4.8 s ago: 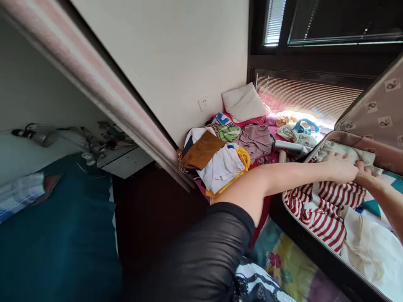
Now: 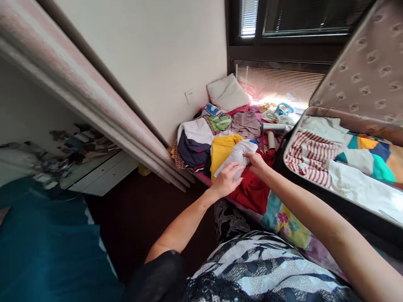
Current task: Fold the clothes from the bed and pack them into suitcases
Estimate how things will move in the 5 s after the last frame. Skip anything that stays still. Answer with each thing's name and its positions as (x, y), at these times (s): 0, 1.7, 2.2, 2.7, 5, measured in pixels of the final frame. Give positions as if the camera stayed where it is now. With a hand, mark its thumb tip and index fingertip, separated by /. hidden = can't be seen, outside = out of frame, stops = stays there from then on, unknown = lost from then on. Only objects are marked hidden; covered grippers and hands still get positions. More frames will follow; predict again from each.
folded white garment: (237, 159) outside outside stops
yellow shorts: (222, 151) (222, 151) (222, 151) (226, 157) (236, 165)
left hand: (239, 178)/(243, 168) outside (365, 179)/(373, 179) (218, 157)/(212, 155) (227, 158)/(226, 154)

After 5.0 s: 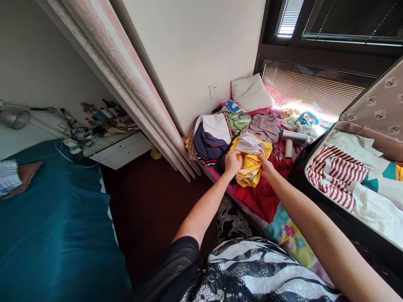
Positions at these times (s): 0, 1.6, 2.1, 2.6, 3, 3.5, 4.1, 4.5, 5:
yellow shorts: (249, 168) (240, 153) (249, 153) (269, 176) (291, 167) (270, 169) (261, 173) (257, 178) (252, 194)
left hand: (242, 159)/(241, 155) (231, 131)/(235, 132) unknown
right hand: (255, 152)/(252, 157) (266, 169)/(269, 159) (270, 176)/(272, 142) (302, 154)/(297, 154) (326, 134)/(317, 135) (310, 163)/(305, 155) (303, 153)/(299, 154) (287, 181)/(283, 182) (264, 215)/(262, 204)

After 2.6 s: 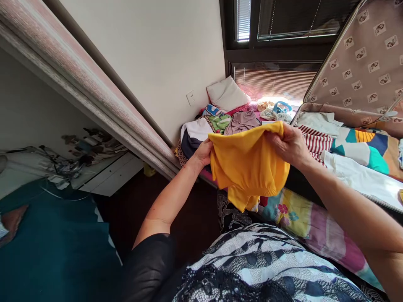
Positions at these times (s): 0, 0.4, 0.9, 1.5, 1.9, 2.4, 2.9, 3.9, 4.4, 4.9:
yellow shorts: (249, 161) (263, 149) (249, 155) (245, 162) (243, 168) (244, 184) (252, 192) (368, 188) (353, 185) (363, 183)
left hand: (220, 137)/(223, 135) (233, 147)/(233, 142) (219, 131)/(217, 136) (224, 133)/(225, 137) (223, 150)/(222, 154) (234, 181)/(236, 170) (248, 180)/(244, 179) (349, 170)/(349, 159) (349, 191)/(358, 188) (259, 152)/(259, 150)
right hand: (263, 134)/(262, 136) (270, 113)/(269, 117) (272, 141)/(270, 136) (273, 136)/(270, 137) (266, 163)/(264, 165) (257, 199)/(253, 190) (279, 204)/(271, 191) outside (372, 209)/(367, 199) unknown

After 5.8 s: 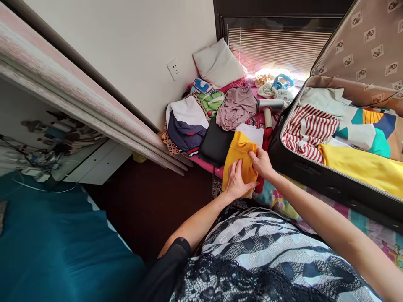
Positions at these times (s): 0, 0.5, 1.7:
yellow and white T-shirt: (242, 159) (232, 158) (231, 156)
left hand: (255, 180)/(244, 160) (199, 155)/(196, 152) (210, 153)/(212, 146)
right hand: (246, 150)/(249, 153) (251, 162)/(252, 153) (251, 167)/(245, 160)

